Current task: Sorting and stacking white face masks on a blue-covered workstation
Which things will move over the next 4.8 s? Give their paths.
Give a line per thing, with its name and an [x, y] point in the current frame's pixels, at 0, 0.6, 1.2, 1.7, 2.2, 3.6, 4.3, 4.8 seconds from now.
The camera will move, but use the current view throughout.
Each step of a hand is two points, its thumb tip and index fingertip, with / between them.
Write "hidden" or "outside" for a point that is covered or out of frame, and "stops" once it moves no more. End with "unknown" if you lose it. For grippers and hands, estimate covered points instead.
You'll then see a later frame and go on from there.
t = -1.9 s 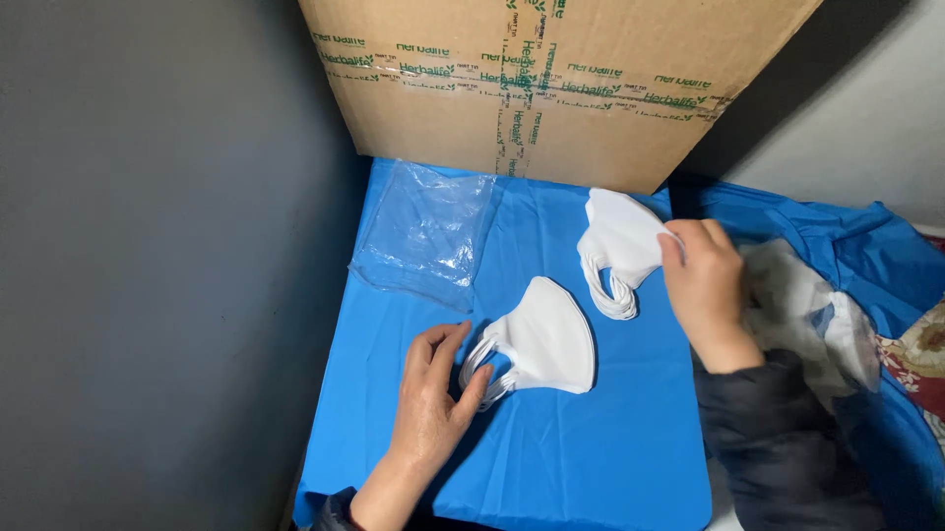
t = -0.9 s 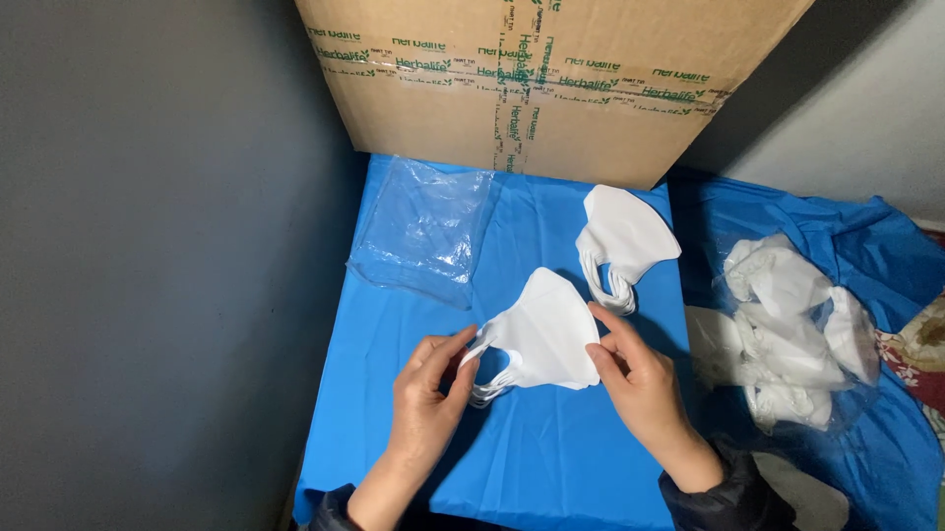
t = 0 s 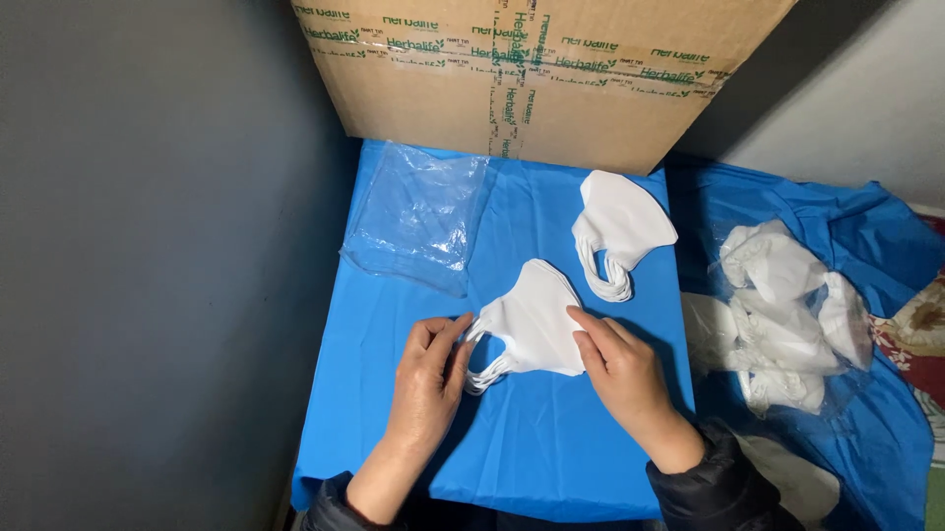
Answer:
white face mask: [625, 218] [625, 218] [625, 218] [621, 213] [620, 212] [639, 223] [547, 306] [538, 318]
left hand: [469, 347]/[469, 313] [467, 350]/[472, 316] [484, 351]/[468, 311] [482, 351]/[465, 310] [483, 350]/[463, 310] [478, 367]/[455, 303] [474, 351]/[469, 314] [469, 352]/[477, 317]
right hand: [578, 337]/[572, 310] [582, 336]/[573, 309] [647, 239]/[674, 195] [638, 234]/[662, 194] [635, 235]/[660, 189] [696, 245]/[697, 251] [593, 320]/[595, 281] [579, 328]/[569, 301]

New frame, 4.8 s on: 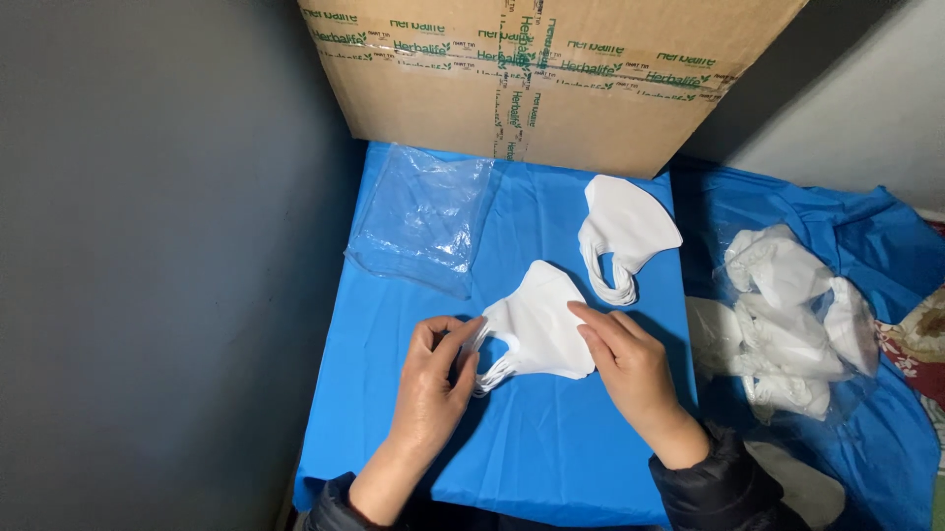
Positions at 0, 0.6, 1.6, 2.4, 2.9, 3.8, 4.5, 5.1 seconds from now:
white face mask: [631, 223] [631, 223] [627, 218] [581, 277] [551, 310] [542, 321] stops
left hand: [472, 355]/[480, 320] [486, 354]/[471, 311] [486, 354]/[467, 310] [480, 382]/[450, 299] [472, 352]/[467, 315] [474, 352]/[476, 317] [485, 354]/[474, 313] [484, 354]/[471, 313]
right hand: [583, 332]/[573, 305] [617, 295]/[615, 270] [642, 242]/[666, 205] [638, 300]/[644, 269] [595, 329]/[601, 280] [587, 335]/[577, 306] [650, 248]/[661, 212] [642, 233]/[662, 196]

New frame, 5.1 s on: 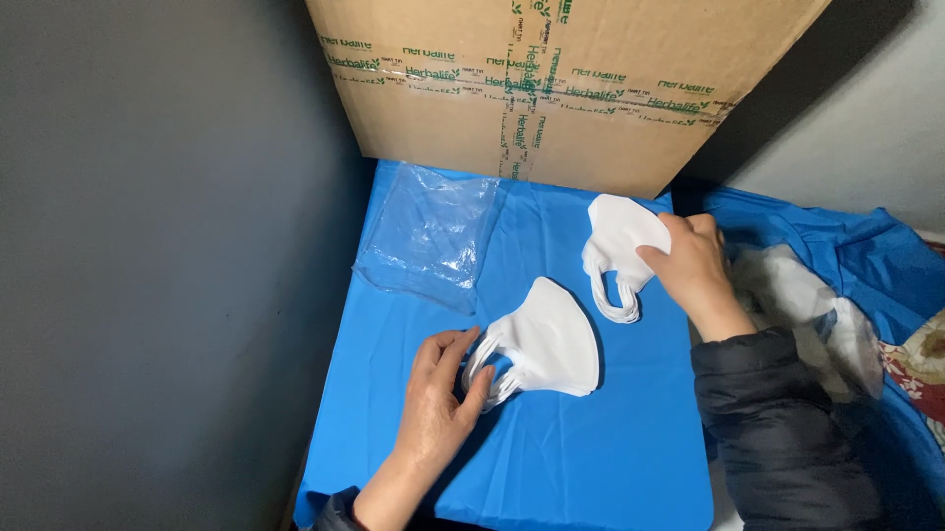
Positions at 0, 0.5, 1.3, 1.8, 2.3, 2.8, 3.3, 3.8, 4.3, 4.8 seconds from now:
white face mask: [629, 237] [631, 235] [559, 329] [549, 336] [547, 339] [547, 340] [551, 339] [551, 339] [551, 339] hidden
white face mask: hidden hidden [634, 242] [634, 242] [634, 242] [634, 242] [634, 242] [634, 242] [632, 235] [561, 321]
left hand: [489, 370]/[477, 329] [489, 369]/[476, 326] [480, 371]/[467, 324] [479, 365]/[475, 329] [495, 375]/[485, 329] [483, 361]/[488, 322] [490, 363]/[487, 319] [485, 344]/[478, 310] [482, 343]/[478, 312] [494, 362]/[481, 308]
right hand: [645, 252]/[665, 215] [648, 249]/[665, 218] [602, 352]/[604, 303] [590, 351]/[588, 314] [585, 353]/[576, 325] [587, 353]/[574, 326] [632, 314]/[624, 286] [645, 262]/[674, 213] [675, 238]/[679, 235] [610, 356]/[615, 307]

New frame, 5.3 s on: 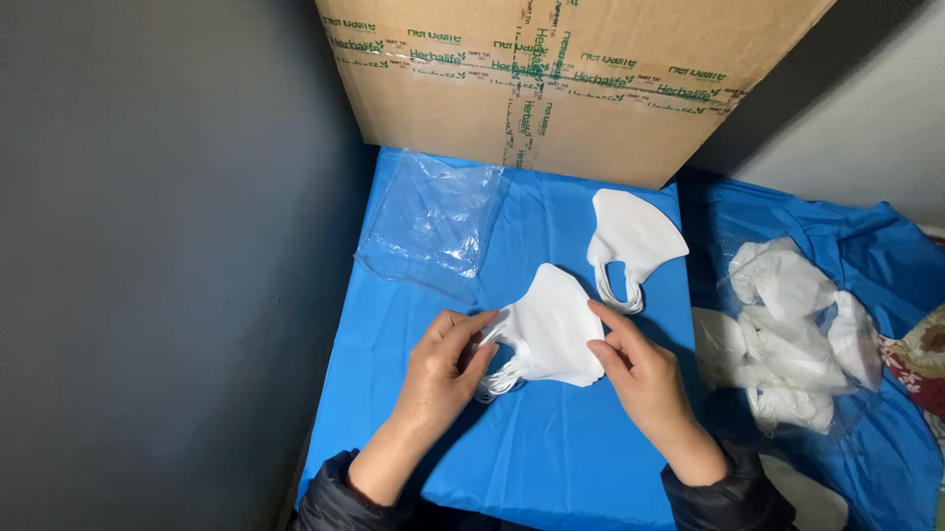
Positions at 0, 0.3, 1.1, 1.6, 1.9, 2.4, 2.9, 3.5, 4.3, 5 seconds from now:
white face mask: [638, 232] [638, 232] [638, 232] [634, 230] [635, 227] [591, 284] [560, 320] [552, 327] stops
left hand: [494, 347]/[496, 311] [496, 356]/[491, 310] [501, 349]/[488, 303] [490, 339]/[482, 303] [487, 336]/[479, 300] [494, 384]/[466, 285] [483, 342]/[482, 302] [486, 355]/[490, 313] [493, 343]/[483, 301] [489, 341]/[481, 301]
right hand: [593, 348]/[595, 307] [589, 347]/[579, 321] [655, 255]/[671, 216] [647, 248]/[665, 213] [661, 235]/[669, 219] [655, 307]/[660, 277] [606, 341]/[614, 296] [593, 343]/[580, 318] [645, 253]/[679, 198] [670, 231]/[674, 232]

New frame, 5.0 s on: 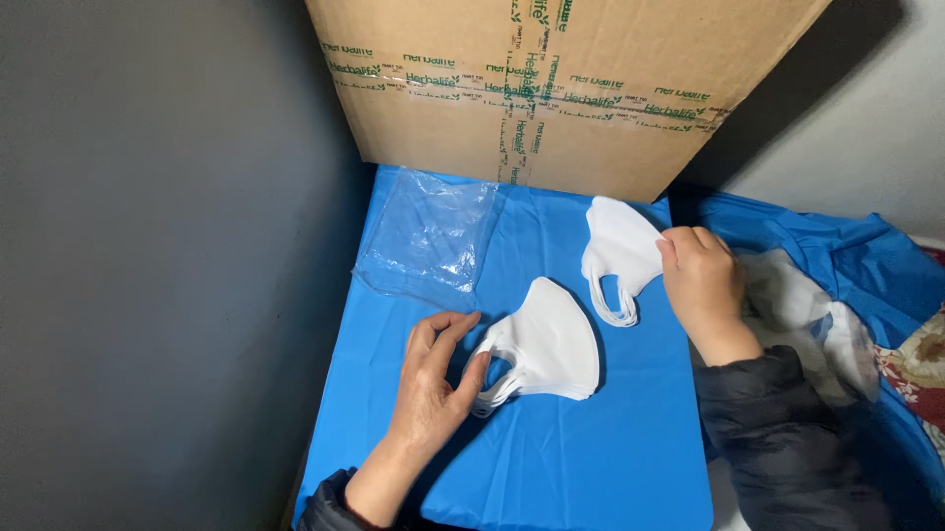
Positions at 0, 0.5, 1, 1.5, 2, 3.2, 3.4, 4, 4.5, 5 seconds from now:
white face mask: [625, 242] [616, 265] [559, 332] [551, 338] [549, 339] [551, 339] [551, 339] [551, 339] [551, 339] hidden
white face mask: hidden hidden [630, 248] [630, 248] [630, 248] [630, 248] [628, 242] [625, 246] [592, 296] [556, 331]
left hand: [485, 354]/[478, 314] [490, 370]/[472, 304] [486, 359]/[485, 319] [485, 360]/[487, 321] [491, 366]/[485, 324] [494, 359]/[476, 314] [493, 360]/[476, 315] [489, 356]/[474, 311] [485, 397]/[466, 300] [487, 360]/[484, 318]
right hand: [663, 244]/[667, 245] [680, 285]/[683, 272] [606, 355]/[610, 309] [596, 356]/[591, 324] [591, 358]/[581, 330] [638, 262]/[669, 219] [638, 263]/[667, 220] [653, 250]/[658, 243] [656, 303]/[657, 294] [598, 341]/[601, 299]

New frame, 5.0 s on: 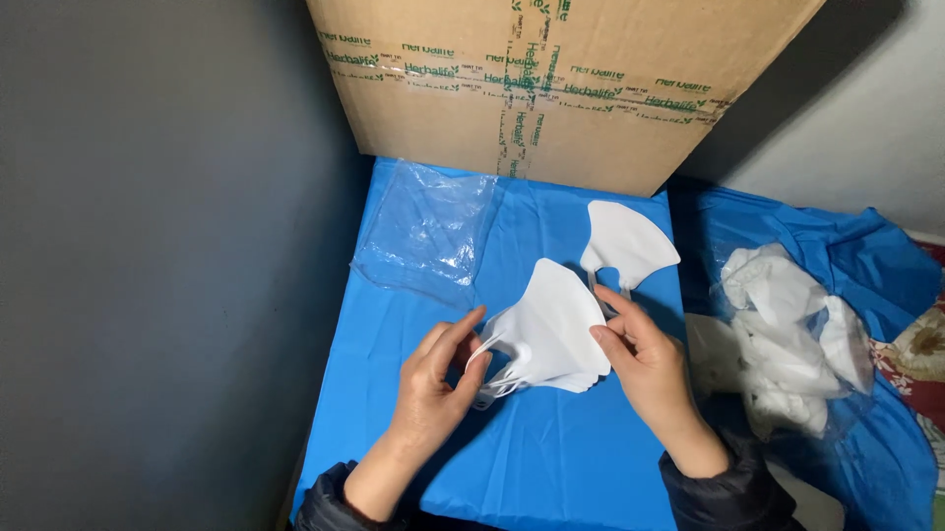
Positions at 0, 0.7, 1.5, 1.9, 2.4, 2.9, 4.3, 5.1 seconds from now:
white face mask: [631, 242] [631, 242] [631, 242] [631, 242] [625, 237] [639, 220] [545, 329] [554, 332]
right hand: [596, 333]/[600, 292] [587, 339]/[580, 314] [648, 261]/[660, 224] [637, 254]/[665, 205] [639, 255]/[658, 213] [675, 227]/[675, 220] [584, 336]/[577, 317] [639, 256]/[659, 210]

